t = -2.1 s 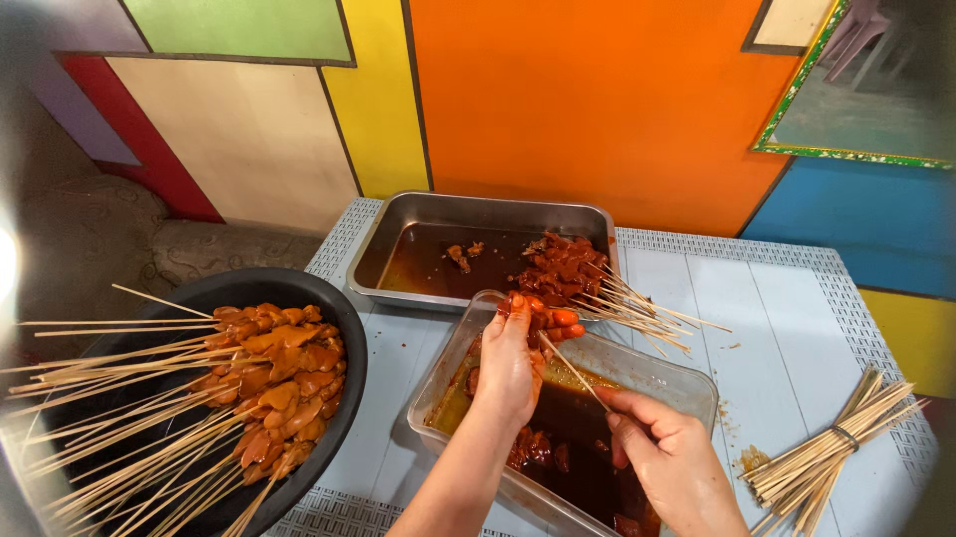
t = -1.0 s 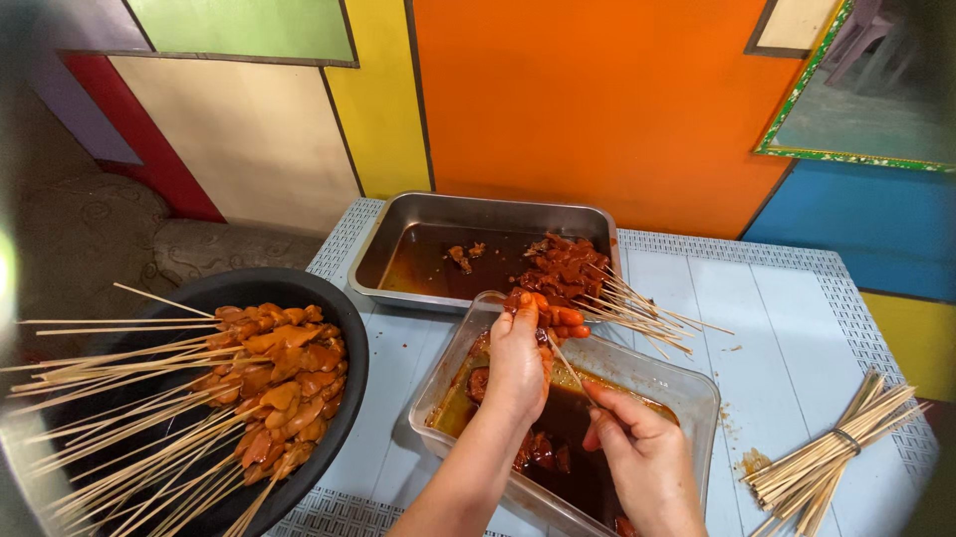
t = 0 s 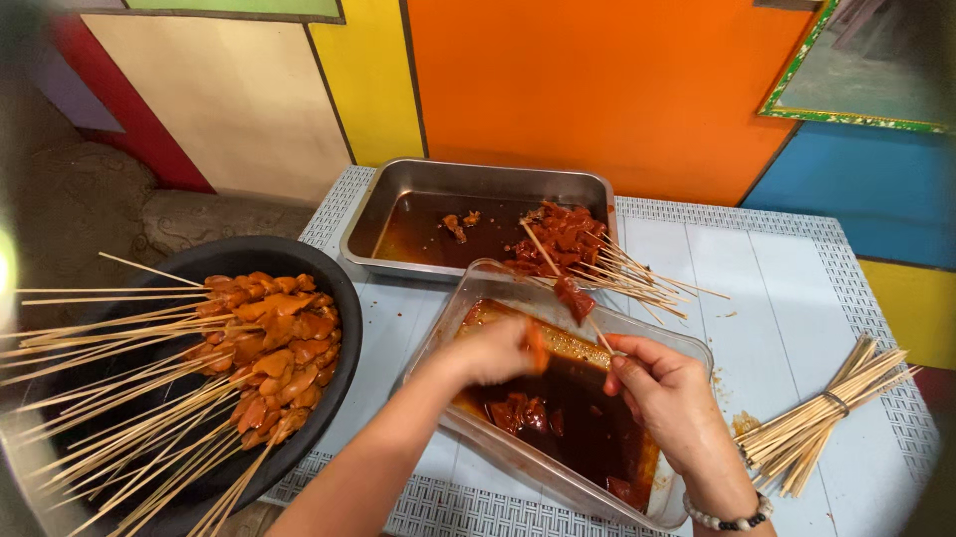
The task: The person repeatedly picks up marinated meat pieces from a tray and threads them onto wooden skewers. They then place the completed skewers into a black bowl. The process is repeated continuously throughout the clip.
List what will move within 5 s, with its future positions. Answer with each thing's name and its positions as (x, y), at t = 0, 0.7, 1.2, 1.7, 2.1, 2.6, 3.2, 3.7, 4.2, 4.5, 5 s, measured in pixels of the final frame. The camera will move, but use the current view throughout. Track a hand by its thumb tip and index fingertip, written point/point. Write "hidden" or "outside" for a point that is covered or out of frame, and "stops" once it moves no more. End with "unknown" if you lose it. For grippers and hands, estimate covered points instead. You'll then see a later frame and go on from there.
wooden skewer: (575, 301) (551, 321) (540, 320) (547, 310) (575, 331) (584, 363) (584, 359) (583, 359) (578, 355) (572, 352) (569, 352)
marinated meat piece: (574, 300) (548, 318) (539, 319) (546, 313) (576, 336) (588, 368) (587, 363) (585, 363) (581, 360) (572, 355) (568, 354)
marinated meat piece: hidden hidden hidden (549, 394) (524, 319) (506, 293) (509, 290) (509, 286) (503, 279) (499, 274) (498, 271)
left hand: (545, 367)/(540, 354) (511, 444)/(523, 424) (531, 458)/(554, 438) (555, 395)/(568, 393) (507, 288)/(527, 296) (484, 276)/(500, 277) (484, 274)/(504, 276) (487, 272)/(510, 274) (495, 268)/(522, 272) stops
right hand: (617, 362)/(602, 345) (603, 375)/(589, 364) (584, 374)/(569, 360) (591, 371)/(575, 358) (638, 391)/(623, 370) (645, 411)/(632, 391) (644, 405)/(628, 385) (644, 405)/(627, 387) (639, 404)/(624, 386) (624, 402)/(609, 382) (616, 401)/(602, 380)

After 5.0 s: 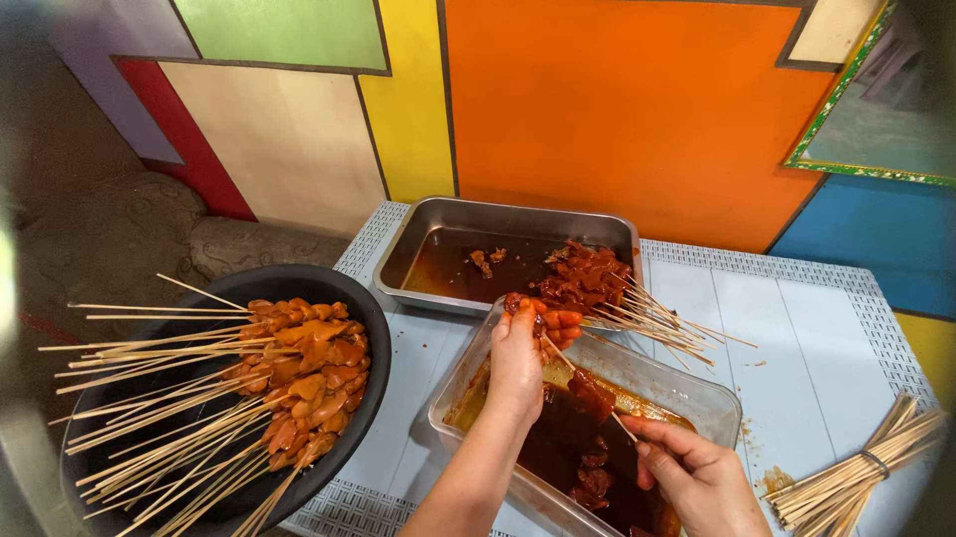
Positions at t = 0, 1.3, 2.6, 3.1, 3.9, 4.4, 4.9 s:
wooden skewer: (593, 394) (588, 394) (583, 394) (577, 403) (578, 393) stops
marinated meat piece: (592, 395) (587, 395) (582, 396) (576, 404) (577, 395) (572, 404) (577, 397)
marinated meat piece: (524, 309) (541, 323) (539, 323) (525, 320) (541, 326) (524, 317) (533, 315)
left hand: (524, 303)/(551, 309) (523, 301)/(542, 306) (523, 301)/(539, 305) (507, 295)/(518, 295) (526, 307)/(541, 313) (505, 299)/(514, 294) (518, 294)/(532, 292)
right hand: (640, 447)/(626, 425) (634, 446)/(618, 423) (624, 450)/(614, 426) stops

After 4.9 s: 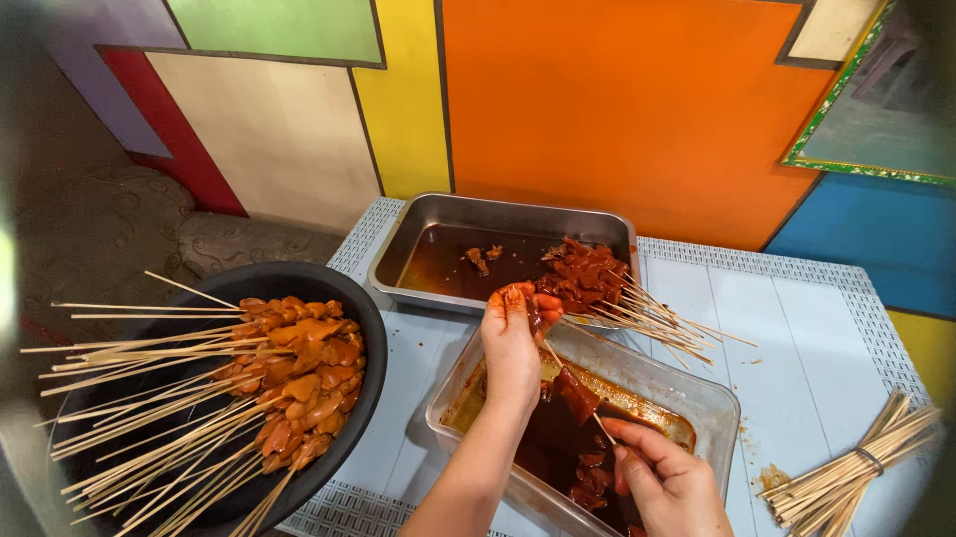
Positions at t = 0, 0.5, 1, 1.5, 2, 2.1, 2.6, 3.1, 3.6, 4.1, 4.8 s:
wooden skewer: (577, 392) (579, 388) (586, 387) (627, 369) (609, 386) (603, 382) (603, 380) (609, 421) stops
marinated meat piece: (575, 395) (578, 390) (585, 388) (630, 375) (608, 387) (603, 385) (603, 383) (612, 426) stops
marinated meat piece: (532, 313) (542, 324) (568, 347) (602, 332) (581, 348) (577, 344) (573, 341) (576, 389) stops
marinated meat piece: hidden hidden hidden hidden (623, 527) (621, 524) (566, 404) (542, 354) (539, 342) (533, 340) (536, 334)
left hand: (516, 292)/(531, 290) (522, 295)/(544, 302) (545, 315)/(564, 324) (608, 459)/(614, 436) outside outside/(613, 535) (569, 411)/(574, 406) (529, 341)/(536, 330) (524, 338)/(524, 329) (520, 336)/(519, 327) (523, 333)/(525, 320)
right hand: (617, 451)/(608, 426) (618, 447)/(611, 422) (614, 439)/(602, 411) (676, 439)/(660, 410) (652, 444)/(635, 414) (650, 441)/(633, 412) (644, 433)/(629, 407) (666, 478)/(649, 454) stops

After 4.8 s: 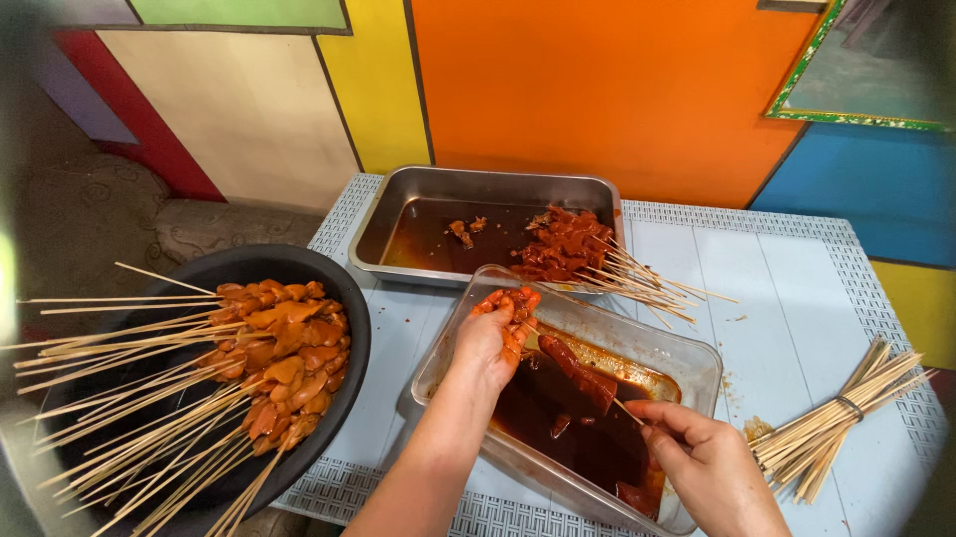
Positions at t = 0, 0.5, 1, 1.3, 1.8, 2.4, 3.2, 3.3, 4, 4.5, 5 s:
wooden skewer: (592, 382) (592, 382) (592, 383) (588, 378) (585, 374) (583, 374) (574, 375) (572, 373) (587, 370) (579, 377) (580, 375)
marinated meat piece: (596, 389) (596, 390) (597, 391) (593, 386) (588, 382) (586, 381) (575, 381) (575, 379) (590, 376) (582, 383) (584, 382)
marinated meat piece: (518, 306) (521, 308) (525, 308) (526, 307) (524, 308) (528, 314) (540, 333) (540, 331) (540, 322) (525, 317) (523, 310)
left hand: (506, 305)/(507, 292) (518, 307)/(514, 290) (507, 301)/(510, 292) (508, 301)/(511, 293) (506, 303)/(507, 293) (512, 309)/(513, 299) (530, 308)/(530, 293) (533, 307)/(533, 294) (510, 316)/(543, 322) (495, 294)/(513, 292) (501, 286)/(520, 283)
right hand: (646, 433)/(635, 413) (645, 434)/(632, 415) (647, 435)/(634, 413) (641, 430)/(630, 406) (636, 427)/(623, 405) (634, 426)/(620, 403) (617, 426)/(606, 405) (618, 422)/(607, 402) (634, 422)/(624, 399) stops

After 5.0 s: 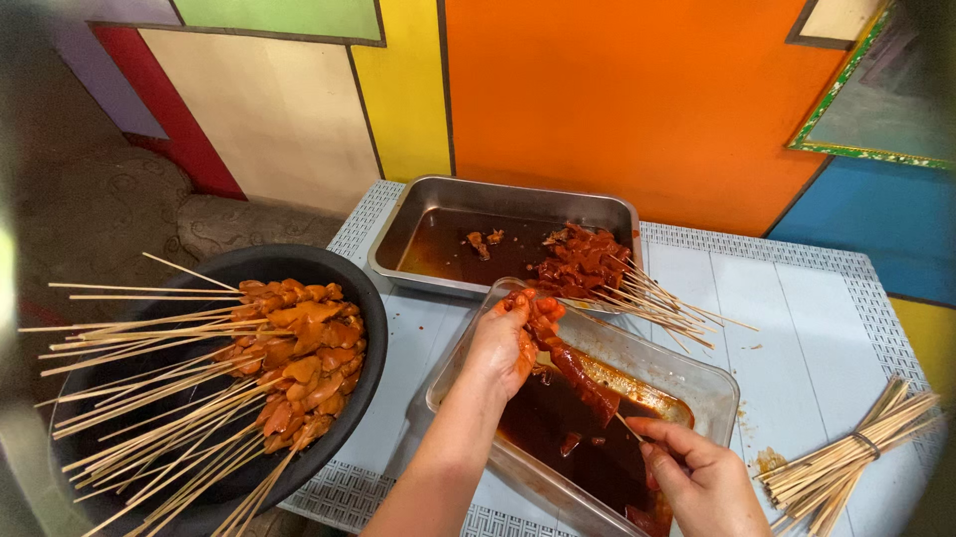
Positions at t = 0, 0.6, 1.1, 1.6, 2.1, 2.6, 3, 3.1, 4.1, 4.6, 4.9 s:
wooden skewer: (595, 394) (595, 391) (588, 388) (585, 388) (576, 378) (574, 378) (568, 373) (577, 365) (573, 374) (562, 376) (567, 368)
marinated meat piece: (599, 401) (599, 397) (591, 394) (588, 393) (578, 382) (576, 382) (567, 376) (577, 367) (573, 377) (560, 378) (565, 368)
marinated meat piece: (569, 367) (570, 365) (566, 363) (562, 360) (557, 354) (555, 352) (553, 345) (556, 340) (552, 349) (544, 351) (550, 344)
marinated meat piece: (541, 325) (543, 324) (545, 326) (540, 320) (534, 317) (534, 315) (542, 306) (534, 305) (530, 311) stops
right hand: (644, 450)/(634, 425) (643, 446)/(634, 420) (634, 443)/(624, 420) (630, 441)/(619, 417) (620, 431)/(608, 409) (613, 429)/(603, 408) (606, 425)/(595, 401) (611, 420)/(599, 398) (610, 427)/(601, 402) (594, 422)/(585, 399) (593, 415)/(583, 393)

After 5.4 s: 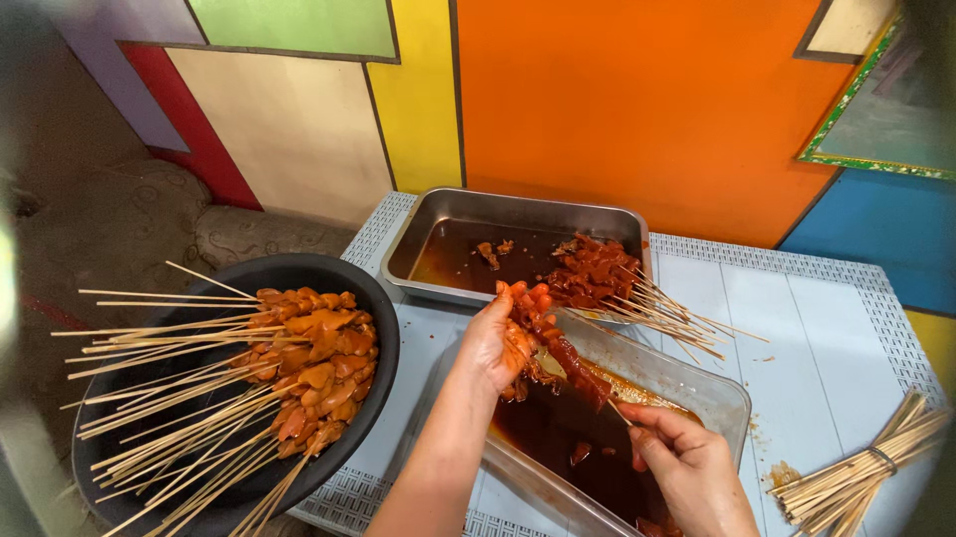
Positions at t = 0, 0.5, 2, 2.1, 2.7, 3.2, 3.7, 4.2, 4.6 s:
wooden skewer: (593, 385) (597, 391) (614, 399) (614, 398) (630, 404) (631, 407) (632, 399) (622, 410) (611, 406)
marinated meat piece: (593, 388) (599, 395) (617, 404) (617, 404) (634, 409) (636, 413) (632, 401) (625, 415) (612, 410)
marinated meat piece: (566, 357) (570, 363) (585, 376) (586, 375) (597, 381) (599, 385) (602, 368) (592, 382) (585, 379)
marinated meat piece: (536, 319) (540, 326) (554, 346) (555, 345) (563, 351) (566, 353) (568, 335) (556, 345) (559, 341)
left hand: (503, 288)/(520, 287) (521, 301)/(522, 289) (529, 339)/(533, 329) (530, 339)/(534, 329) (542, 340)/(549, 337) (558, 350)/(568, 344) (540, 327)/(558, 319) (536, 321)/(538, 300) (541, 312)/(559, 311)
right hand: (636, 438)/(624, 412) (642, 439)/(630, 418) (664, 441)/(653, 423) (666, 442)/(654, 424) (694, 448)/(682, 434) (693, 451)/(684, 435) (683, 445)/(670, 426) (677, 457)/(667, 440) (659, 454)/(649, 438)

